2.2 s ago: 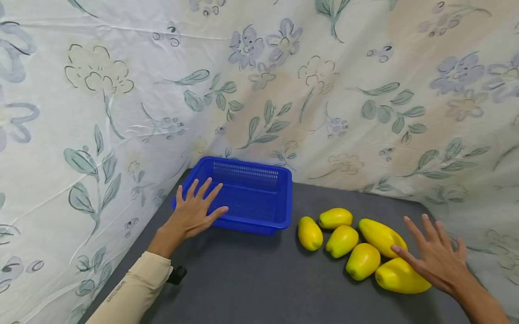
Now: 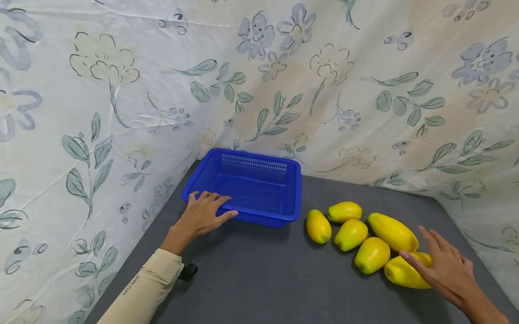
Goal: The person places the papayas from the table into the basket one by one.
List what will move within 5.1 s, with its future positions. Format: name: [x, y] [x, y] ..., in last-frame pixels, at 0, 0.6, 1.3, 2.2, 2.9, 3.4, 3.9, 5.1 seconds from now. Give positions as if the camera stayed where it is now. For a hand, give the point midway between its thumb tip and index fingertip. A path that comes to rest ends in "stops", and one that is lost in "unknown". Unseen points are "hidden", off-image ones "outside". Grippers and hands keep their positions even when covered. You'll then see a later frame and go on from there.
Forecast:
large yellow papaya: [410, 271] [410, 271] [412, 270] [411, 272] [401, 254] [376, 234] [349, 223] [304, 198]
right hand: [418, 238] [429, 256] [423, 264] [420, 271] [411, 253] [385, 236] [356, 225] [315, 200]

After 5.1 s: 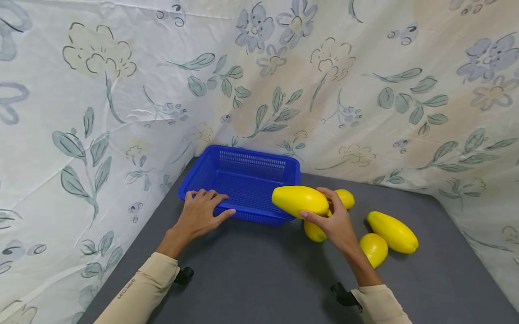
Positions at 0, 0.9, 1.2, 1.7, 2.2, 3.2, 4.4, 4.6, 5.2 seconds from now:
large yellow papaya: [301, 202] [255, 197] stops
small yellow papaya: [374, 249] [374, 249] [374, 249] [374, 249] [374, 249] [374, 249] [362, 254] [361, 252] [364, 247]
right hand: [313, 200] [317, 206] [327, 210] [345, 216] [364, 223] [394, 243] [373, 243] [370, 242] [368, 240]

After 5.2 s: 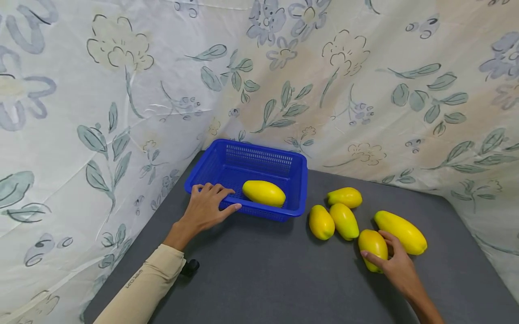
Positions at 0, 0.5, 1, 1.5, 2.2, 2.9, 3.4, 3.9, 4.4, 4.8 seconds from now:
small yellow papaya: [373, 249] [373, 252] [372, 245] [355, 231] [332, 220] [314, 208] [297, 195] [281, 201] stops
right hand: [375, 239] [378, 241] [377, 236] [362, 223] [337, 211] [318, 198] [312, 191] [316, 192] [318, 197] [321, 201]

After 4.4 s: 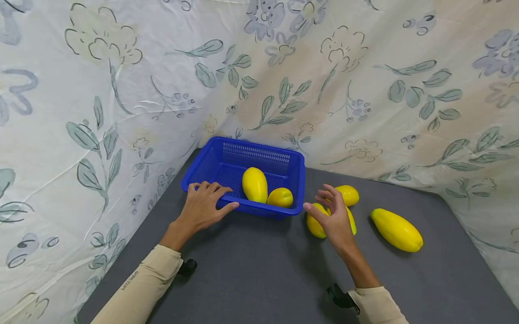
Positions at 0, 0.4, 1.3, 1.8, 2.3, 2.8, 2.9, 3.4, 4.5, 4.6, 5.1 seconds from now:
small yellow papaya: [349, 221] [349, 221] [349, 221] [349, 221] [349, 221] [349, 221] [349, 221] [349, 221] [342, 214] stops
right hand: [317, 194] [321, 198] [340, 201] [353, 204] [359, 208] [357, 209] [355, 209] [349, 212] stops

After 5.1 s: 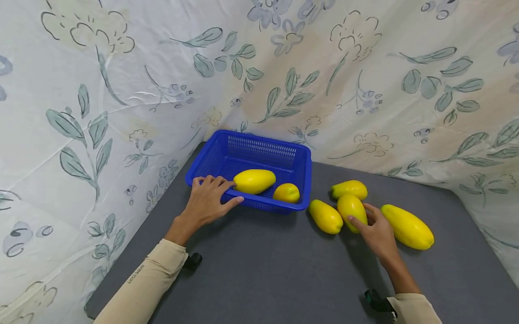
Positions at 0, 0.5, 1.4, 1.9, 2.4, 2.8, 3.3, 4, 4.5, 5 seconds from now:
small yellow papaya: [352, 212] [351, 206] [338, 197] [329, 194] [315, 191] [306, 189] [276, 168] stops
right hand: [359, 210] [360, 203] [346, 194] [335, 192] [323, 189] [316, 186] [317, 183] [319, 188] [322, 191] [328, 193]

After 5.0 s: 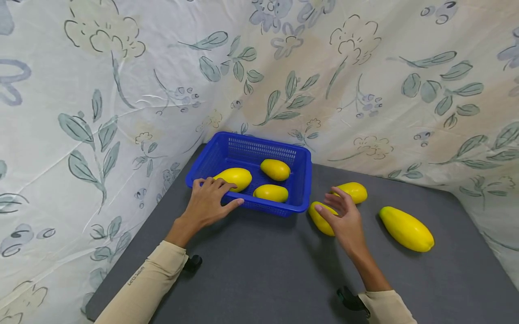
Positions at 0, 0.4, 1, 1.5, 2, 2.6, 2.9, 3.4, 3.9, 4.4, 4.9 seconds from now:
small yellow papaya: [324, 219] [324, 219] [324, 219] [324, 219] [324, 219] [326, 215] [323, 214] [323, 215] [326, 206] [326, 196] [307, 190]
right hand: [327, 196] [332, 199] [342, 205] [343, 211] [338, 212] [333, 212] [331, 215] [333, 215] [338, 207] [339, 199] [325, 192]

